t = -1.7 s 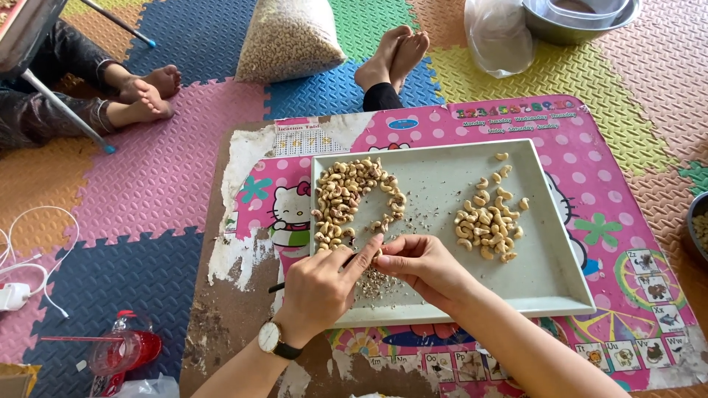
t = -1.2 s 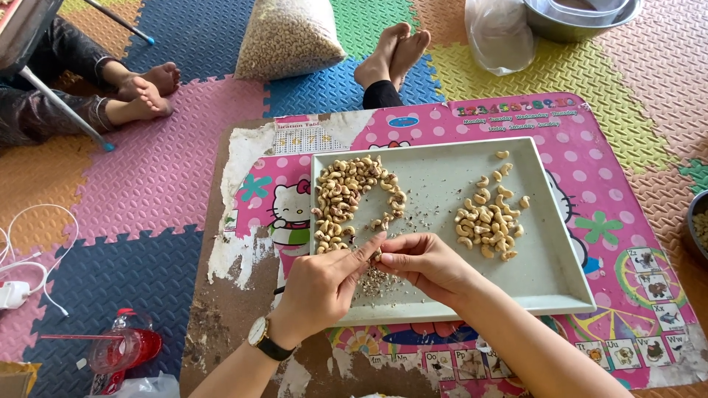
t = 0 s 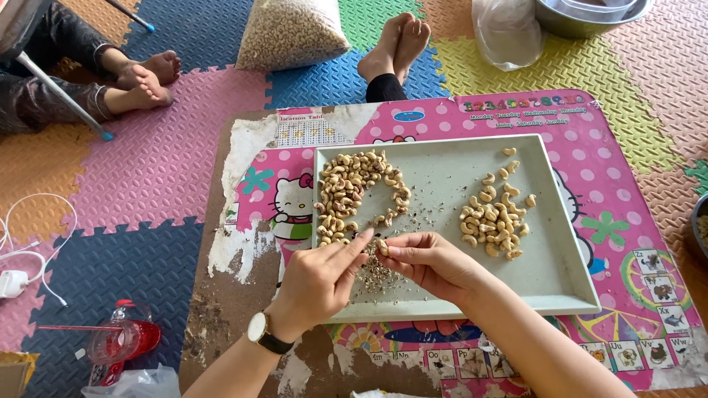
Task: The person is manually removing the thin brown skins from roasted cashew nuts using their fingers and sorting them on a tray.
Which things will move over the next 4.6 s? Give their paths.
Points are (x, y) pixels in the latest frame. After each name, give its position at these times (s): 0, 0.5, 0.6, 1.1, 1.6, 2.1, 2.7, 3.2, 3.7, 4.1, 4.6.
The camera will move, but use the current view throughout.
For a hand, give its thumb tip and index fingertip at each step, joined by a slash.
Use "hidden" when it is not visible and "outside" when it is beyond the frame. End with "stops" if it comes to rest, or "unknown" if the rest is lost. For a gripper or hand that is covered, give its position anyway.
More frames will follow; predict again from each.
small dark peeling knife: hidden (368, 251) (369, 252) (367, 256) (368, 256) hidden hidden (354, 236) (354, 244) hidden hidden
cashew nut: hidden hidden hidden hidden hidden hidden (379, 221) (380, 222) (362, 241) (386, 243) (385, 246)
left hand: (359, 257)/(370, 227) (355, 262)/(364, 239) (356, 265)/(366, 243) (365, 264)/(370, 277) (361, 263)/(367, 250) (366, 266)/(372, 284) (366, 257)/(379, 223) (355, 244)/(369, 212) (355, 248)/(369, 223) (366, 264)/(377, 230) (366, 267)/(383, 236)
right hand: (397, 251)/(386, 246) (395, 252)/(386, 245) (395, 252)/(385, 244) (392, 258)/(383, 247) (393, 256)/(387, 246) (395, 253)/(381, 237) (396, 251)/(387, 235) (393, 241)/(381, 227) (367, 248)/(365, 242) (398, 246)/(382, 233) (396, 249)/(384, 240)

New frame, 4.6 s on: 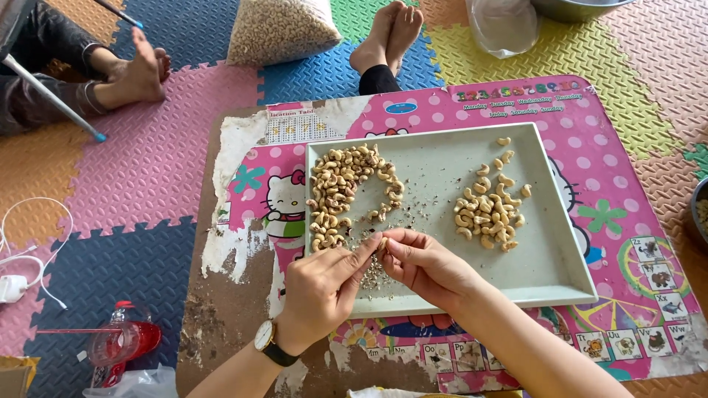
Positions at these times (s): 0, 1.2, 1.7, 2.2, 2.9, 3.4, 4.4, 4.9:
right hand: (394, 245)/(382, 237) (395, 246)/(386, 239) (393, 249)/(382, 240) (393, 245)/(390, 233) (392, 245)/(391, 233) (393, 246)/(395, 236) (392, 248)/(404, 232) (396, 241)/(396, 224)

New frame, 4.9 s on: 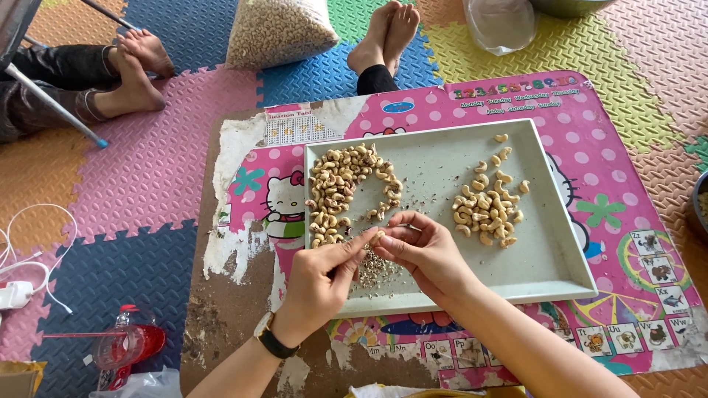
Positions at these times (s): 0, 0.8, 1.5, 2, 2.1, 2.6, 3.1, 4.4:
cashew nut: (377, 238) (382, 246) (381, 246) (379, 249) stops
left hand: (359, 259)/(375, 230) (355, 264)/(375, 229) (350, 268)/(378, 231) (351, 270)/(377, 237) (346, 269)/(376, 235) (352, 271)/(376, 241) (347, 269)/(378, 240) (358, 271)/(376, 237)
right hand: (391, 240)/(391, 223) (392, 245)/(379, 235) (392, 245)/(381, 238) (392, 248)/(383, 239) (391, 247)/(381, 240) (388, 251)/(379, 242) (388, 253)/(382, 246) (386, 257)/(383, 248)

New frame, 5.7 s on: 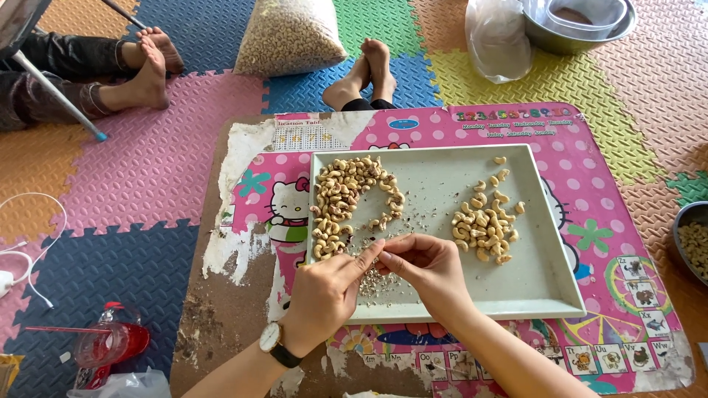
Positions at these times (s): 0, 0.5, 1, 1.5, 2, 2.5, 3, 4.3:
small dark peeling knife: (287, 305) (286, 303) (286, 301) hidden hidden hidden (364, 261) (362, 260)
left hand: (359, 270)/(380, 240) (367, 273)/(385, 238) (358, 266)/(379, 238) (364, 275)/(386, 239) (360, 276)/(385, 240) (355, 263)/(370, 229) (366, 268)/(373, 241) (362, 266)/(370, 244)

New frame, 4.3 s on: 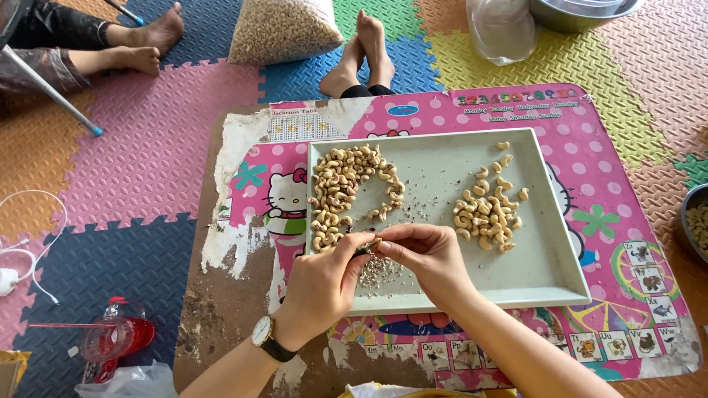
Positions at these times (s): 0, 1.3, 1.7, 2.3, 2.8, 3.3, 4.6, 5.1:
small dark peeling knife: (362, 250) (363, 253) (284, 298) (362, 251) (279, 292) (357, 253) hidden hidden
cashew nut: (375, 242) (377, 241) (376, 240) (379, 239) (379, 240) (383, 229) (385, 239) (384, 239)
left hand: (362, 256)/(369, 233) (361, 261)/(373, 234) (358, 258)/(374, 232) (362, 260)/(372, 234) (354, 250)/(372, 229) (364, 259)/(370, 224) (353, 269)/(379, 229) (364, 266)/(381, 230)
right hand: (385, 249)/(382, 238) (386, 249)/(382, 238) (384, 250)/(382, 240) (389, 246)/(384, 237) (390, 244)/(386, 241) (393, 240)/(383, 217) (386, 253)/(389, 233) (388, 251)/(389, 230)

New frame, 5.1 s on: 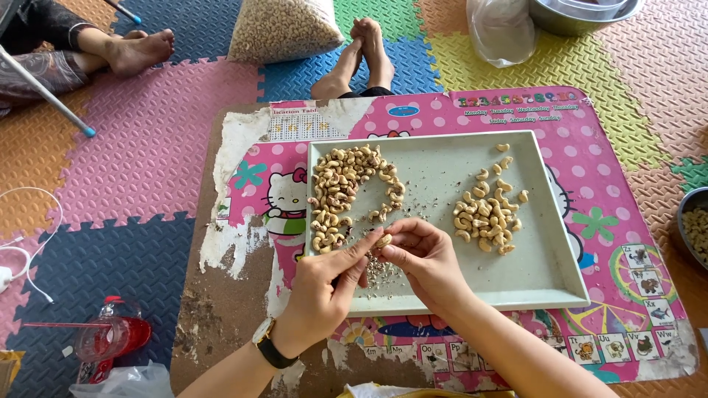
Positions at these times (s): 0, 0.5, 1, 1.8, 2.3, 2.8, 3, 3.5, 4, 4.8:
small dark peeling knife: hidden hidden hidden hidden hidden hidden (282, 295) (325, 273) (368, 251) (371, 252)
left hand: (364, 266)/(381, 230) (361, 269)/(383, 229) (362, 265)/(384, 232) (352, 265)/(382, 226) (359, 264)/(384, 225) (352, 267)/(383, 225) (358, 252)/(381, 224) (357, 259)/(377, 222) (365, 260)/(364, 253) (372, 262)/(375, 280)

